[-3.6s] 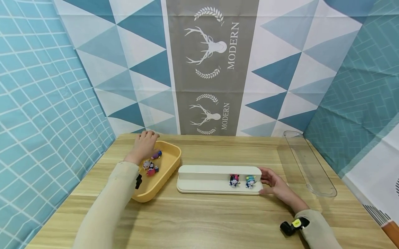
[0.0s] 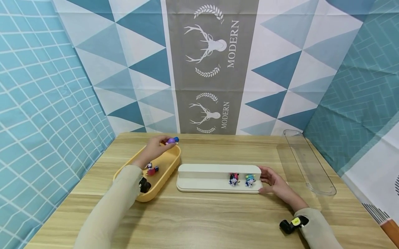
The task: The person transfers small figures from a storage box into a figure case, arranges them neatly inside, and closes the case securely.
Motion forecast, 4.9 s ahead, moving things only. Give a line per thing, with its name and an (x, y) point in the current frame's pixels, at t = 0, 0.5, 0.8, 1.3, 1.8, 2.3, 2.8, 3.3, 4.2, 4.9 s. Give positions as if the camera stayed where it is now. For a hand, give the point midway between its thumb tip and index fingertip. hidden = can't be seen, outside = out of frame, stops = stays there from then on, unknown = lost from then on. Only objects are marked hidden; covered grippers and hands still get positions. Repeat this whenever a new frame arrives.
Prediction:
purple-hatted figurine: (173, 140) (175, 135) (178, 139) (183, 145) (188, 150) (194, 152) (200, 154) (209, 163) (219, 177) (220, 180)
left hand: (170, 144) (170, 139) (172, 140) (181, 143) (186, 149) (195, 151) (201, 157) (209, 167) (220, 181) (220, 184)

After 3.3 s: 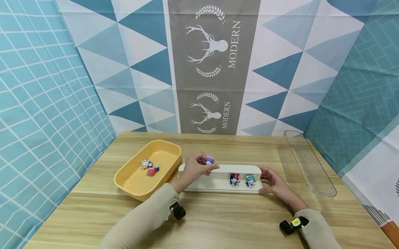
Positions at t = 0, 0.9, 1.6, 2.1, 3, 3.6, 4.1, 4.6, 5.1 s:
purple-hatted figurine: (209, 163) (220, 177) stops
left hand: (210, 167) (220, 181) (220, 184) (221, 184) (221, 179) (213, 178) (204, 174) (192, 169) (183, 161)

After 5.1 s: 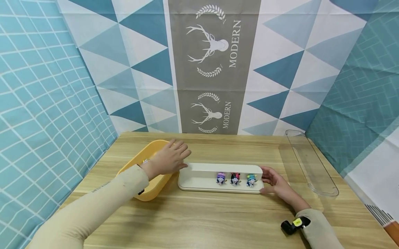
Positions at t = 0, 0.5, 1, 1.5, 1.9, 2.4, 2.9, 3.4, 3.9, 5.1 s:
white-hatted figurine: (148, 164) (148, 164) (148, 164) (148, 164) (149, 164) (150, 159) (149, 149) (154, 143) (160, 141) (180, 138)
left hand: (184, 160) (165, 155) (149, 156) (143, 162) (143, 164) (143, 161) (142, 150) (147, 148) (156, 140) (175, 134)

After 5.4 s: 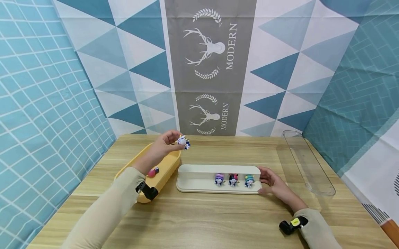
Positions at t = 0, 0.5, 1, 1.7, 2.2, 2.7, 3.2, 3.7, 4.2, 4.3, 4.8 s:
white-hatted figurine: (184, 142) (194, 150) (198, 158) (204, 170) (206, 177) stops
left hand: (180, 143) (190, 151) (196, 158) (203, 171) (205, 177) (205, 183) (206, 183) (206, 180) (204, 178) (204, 178) (200, 175)

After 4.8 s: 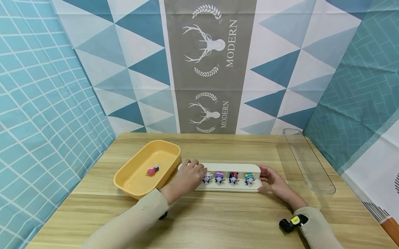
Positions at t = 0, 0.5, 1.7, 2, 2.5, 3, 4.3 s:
pink-hatted figurine: (152, 171) (152, 171) (152, 171) (152, 171) (152, 171) (153, 170) (155, 150)
left hand: (200, 173) (193, 165) (167, 157) (161, 159) (151, 164) (146, 174) (147, 158)

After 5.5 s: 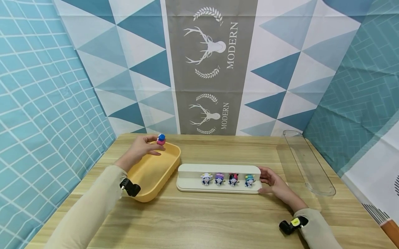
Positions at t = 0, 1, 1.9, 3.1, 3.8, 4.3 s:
pink-hatted figurine: (161, 140) (174, 148) (183, 154) (192, 169) (192, 178) (192, 180)
left hand: (159, 144) (172, 150) (180, 152) (192, 169) (193, 180) (193, 182)

